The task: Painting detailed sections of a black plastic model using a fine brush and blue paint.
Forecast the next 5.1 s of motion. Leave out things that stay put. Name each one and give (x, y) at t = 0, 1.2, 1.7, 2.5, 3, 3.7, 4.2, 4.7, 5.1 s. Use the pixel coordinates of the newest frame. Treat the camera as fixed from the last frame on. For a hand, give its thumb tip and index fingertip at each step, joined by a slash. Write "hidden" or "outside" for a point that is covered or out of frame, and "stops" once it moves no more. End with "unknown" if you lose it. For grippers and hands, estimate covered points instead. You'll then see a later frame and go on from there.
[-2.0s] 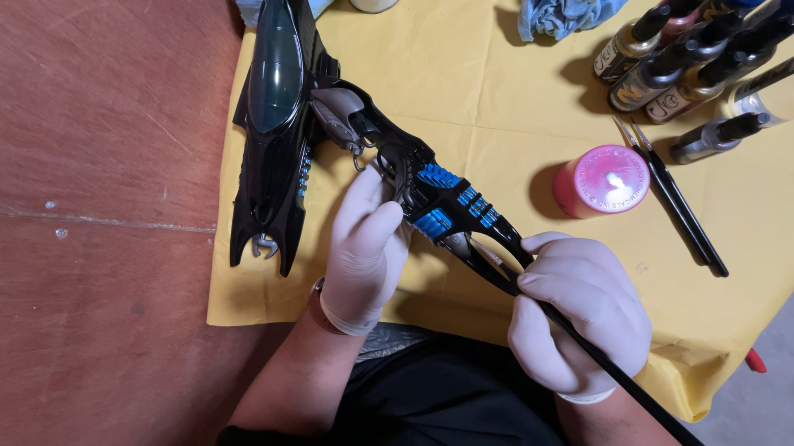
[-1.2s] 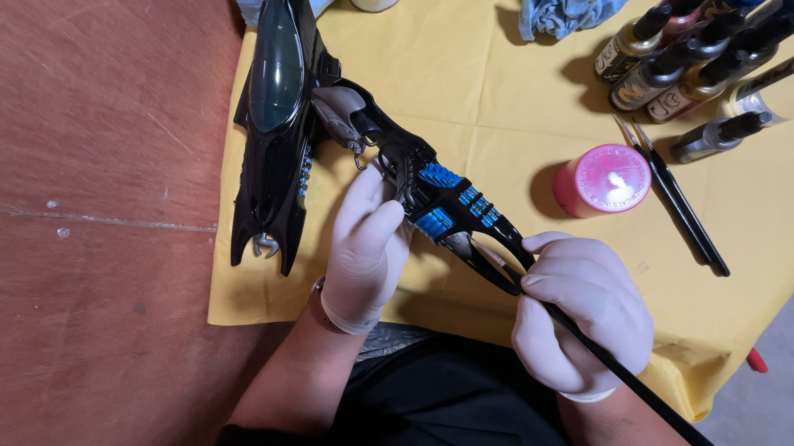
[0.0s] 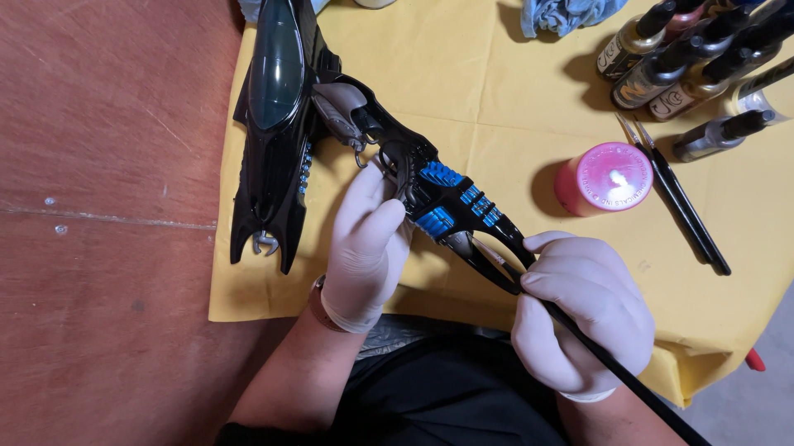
black pronged model piece with blue ribs: (429, 191) (430, 191) (423, 189) (436, 204) (447, 206) stops
fine black-handled paintbrush: (595, 351) (592, 353) (603, 358) (650, 374) (623, 384) (609, 379) (600, 382) stops
left hand: (407, 202)/(424, 146) (409, 204)/(425, 153) (400, 197)/(418, 140) (392, 197)/(429, 167) (414, 199)/(450, 169) stops
right hand: (527, 287)/(530, 283) (526, 286)/(529, 284) (543, 310)/(550, 304) (591, 353)/(598, 332) (564, 325)/(565, 322) (542, 324)/(545, 314) (535, 321)/(541, 312) stops

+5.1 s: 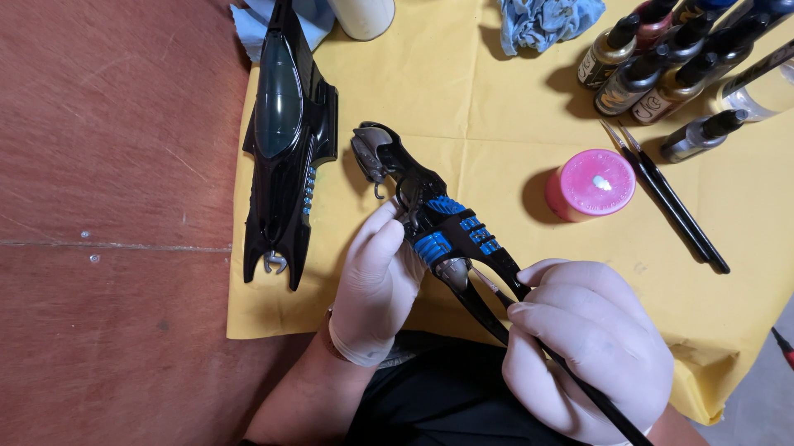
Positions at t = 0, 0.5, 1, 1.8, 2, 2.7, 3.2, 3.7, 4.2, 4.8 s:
black pronged model piece with blue ribs: (435, 219) (435, 219) (436, 220) (435, 219) (435, 220) (435, 220) (434, 219) (435, 220) (432, 219) (411, 220)
fine black-handled paintbrush: (572, 375) (572, 375) (574, 376) (578, 375) (575, 375) (577, 375) (577, 375) (578, 376) (610, 372) (747, 400)
left hand: (407, 219)/(439, 188) (405, 220)/(432, 185) (407, 220)/(436, 187) (406, 221)/(433, 185) (408, 219)/(437, 182) (408, 218)/(433, 184) (407, 221)/(434, 180) (408, 222)/(436, 182) (407, 216)/(436, 189) (362, 210)/(397, 189)
right hand: (514, 318)/(519, 313) (514, 318)/(519, 316) (516, 324)/(520, 318) (520, 323)/(522, 318) (515, 319)/(520, 315) (517, 321)/(521, 316) (519, 322)/(519, 319) (518, 321)/(522, 319) (572, 335)/(569, 339) (756, 438)/(764, 400)

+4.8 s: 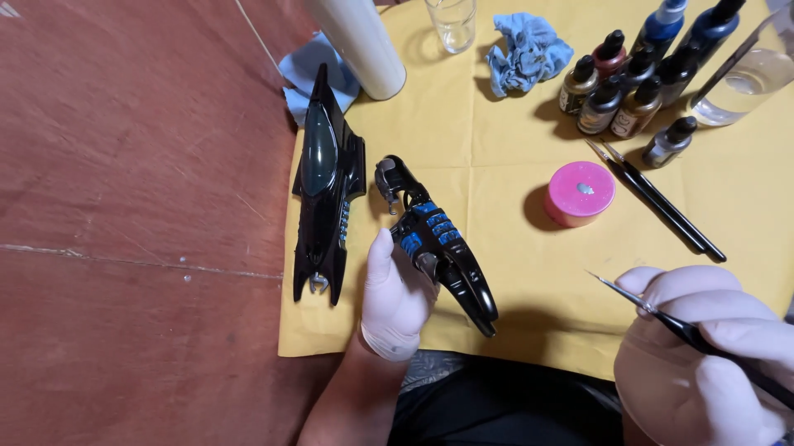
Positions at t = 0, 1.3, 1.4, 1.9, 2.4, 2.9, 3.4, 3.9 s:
black pronged model piece with blue ribs: (428, 235) (397, 262) (390, 259) (403, 234) (438, 203) (401, 232) (398, 209) (428, 188)
fine black-handled paintbrush: (701, 343) (571, 356) (562, 350) (568, 338) (585, 315) (569, 324) (689, 309) (740, 245)
left hand: (386, 228)/(415, 211) (361, 318)/(385, 186) (361, 332)/(381, 192) (388, 289)/(398, 193) (381, 290)/(405, 175) (371, 276)/(425, 204) (383, 252)/(426, 195) (417, 233)/(462, 181)
right hand: (713, 374)/(714, 341) (515, 343)/(521, 331) (504, 347)/(517, 336) (508, 321)/(536, 322) (533, 296)/(560, 300) (519, 300)/(540, 310) (710, 307)/(664, 241) (667, 211)/(672, 204)

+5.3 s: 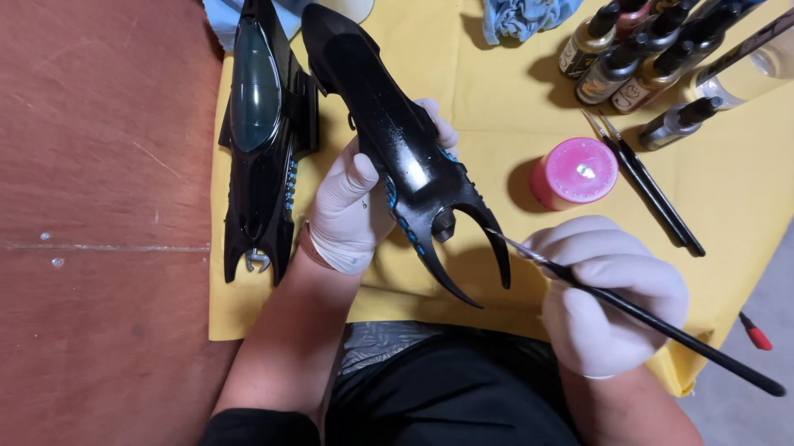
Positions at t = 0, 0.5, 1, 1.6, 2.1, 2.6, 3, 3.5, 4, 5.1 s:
black pronged model piece with blue ribs: (399, 146) (398, 145) (403, 165) (392, 186) (373, 201) stops
fine black-handled paintbrush: (635, 311) (624, 282) (640, 288) (639, 359) (619, 322) (589, 341) (579, 339) (572, 336) (570, 334) (566, 337)
left hand: (368, 162)/(430, 107) (390, 172)/(413, 117) (391, 192)/(415, 131) (359, 206)/(402, 140) (360, 235)/(396, 160) (359, 244)/(395, 162) stops
right hand: (565, 289)/(585, 274) (559, 264)/(562, 248) (580, 279)/(581, 262) (565, 315)/(553, 295) (557, 306)/(559, 288) (516, 295)/(517, 288) (509, 292)/(510, 285) (505, 290)/(507, 283) stops

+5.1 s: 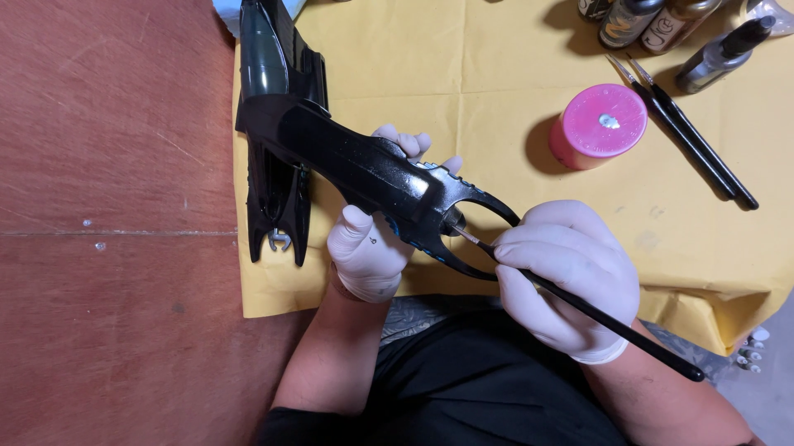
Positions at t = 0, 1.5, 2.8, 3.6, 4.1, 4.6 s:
fine black-handled paintbrush: (577, 302) (582, 304) (581, 300) (583, 299) (581, 306) (594, 305)

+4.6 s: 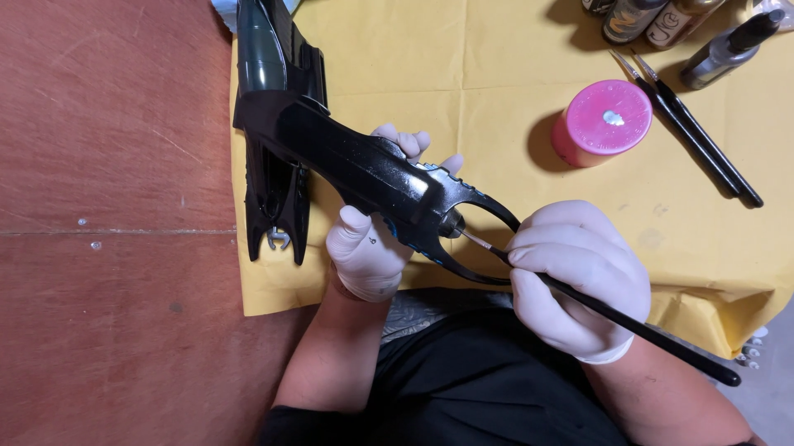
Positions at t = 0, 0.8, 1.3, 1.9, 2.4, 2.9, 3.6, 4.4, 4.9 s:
black pronged model piece with blue ribs: (372, 170) (373, 170) (373, 170) (373, 170) (372, 169) (373, 169) (373, 181) (366, 194) (369, 173)
fine black-handled paintbrush: (598, 306) (589, 303) (596, 304) (591, 302) (596, 303) (594, 301) (770, 224) (693, 309) (610, 332)
left hand: (354, 215)/(391, 132) (353, 214)/(393, 134) (353, 213)/(395, 135) (353, 215)/(393, 134) (354, 213)/(393, 133) (352, 212)/(392, 132) (356, 214)/(397, 148) (335, 227)/(383, 147) (345, 204)/(384, 128)
right hand: (516, 259)/(520, 256) (509, 255)/(512, 253) (515, 252)/(517, 255) (513, 252)/(514, 252) (514, 257)/(518, 255) (513, 256)/(517, 254) (693, 171)/(703, 161) (613, 288)/(610, 267) (533, 280)/(530, 277)

